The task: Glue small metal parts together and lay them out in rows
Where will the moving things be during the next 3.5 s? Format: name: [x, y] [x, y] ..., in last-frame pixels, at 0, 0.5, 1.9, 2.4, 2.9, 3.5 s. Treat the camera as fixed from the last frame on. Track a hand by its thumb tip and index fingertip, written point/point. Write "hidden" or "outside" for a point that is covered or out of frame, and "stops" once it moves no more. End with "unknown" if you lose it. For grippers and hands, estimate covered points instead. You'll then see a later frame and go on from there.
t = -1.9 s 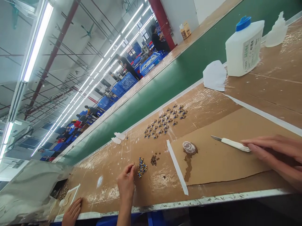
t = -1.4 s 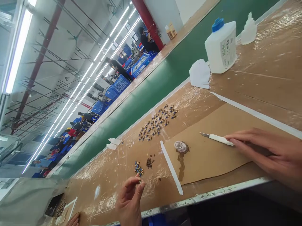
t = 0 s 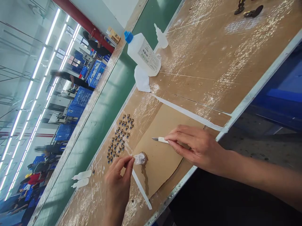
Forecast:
small brass and silver metal part: [134, 158] [128, 159] [131, 212] [131, 207] [131, 204] [133, 203]
left hand: [133, 159]/[133, 161] [131, 164]/[129, 164] outside outside/[101, 222] [129, 205]/[126, 207] [130, 207]/[128, 207]
right hand: [172, 142]/[165, 142] [173, 140]/[165, 141] [141, 222]/[137, 214] outside/[145, 222] stops

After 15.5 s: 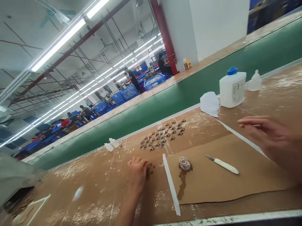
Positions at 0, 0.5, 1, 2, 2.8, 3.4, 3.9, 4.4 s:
small brass and silver metal part: hidden hidden hidden hidden hidden [126, 185] [137, 180] [164, 164]
left hand: [149, 163]/[151, 164] [151, 162]/[153, 165] [153, 188]/[155, 190] [154, 203]/[157, 194] [130, 178]/[134, 176] [128, 184]/[126, 183] [137, 178]/[133, 178] [166, 165]/[158, 162]
right hand: [248, 126]/[242, 123] [247, 126]/[242, 124] [247, 126]/[242, 124] [242, 128]/[238, 126] [242, 128]/[239, 125] [244, 128]/[240, 126] [251, 126]/[241, 127] [260, 126]/[248, 125]

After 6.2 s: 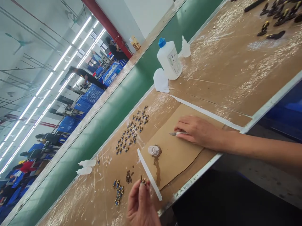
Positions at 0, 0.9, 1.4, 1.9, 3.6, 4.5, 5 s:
small brass and silver metal part: [143, 181] [151, 145] [152, 144] [132, 193] [138, 190] [152, 207] outside
left hand: [141, 185]/[138, 181] [150, 146]/[150, 147] [151, 145]/[149, 146] [131, 195]/[128, 194] [135, 190]/[133, 193] unknown
right hand: [178, 133]/[177, 132] [178, 132]/[180, 132] [178, 132]/[179, 131] [179, 133]/[179, 133] [178, 132]/[179, 134] [178, 173]/[172, 175] [176, 219]/[175, 223]

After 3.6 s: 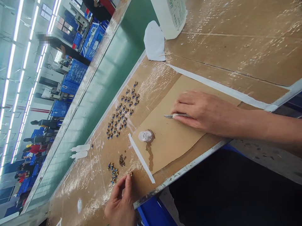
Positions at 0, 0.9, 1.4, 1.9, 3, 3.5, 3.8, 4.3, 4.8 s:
small brass and silver metal part: [131, 174] [143, 199] outside [127, 185] [122, 84] hidden hidden hidden hidden
right hand: [174, 116]/[175, 116] [173, 175]/[165, 177] outside [173, 190]/[160, 190] [190, 115]/[180, 120] [189, 124]/[181, 123] stops

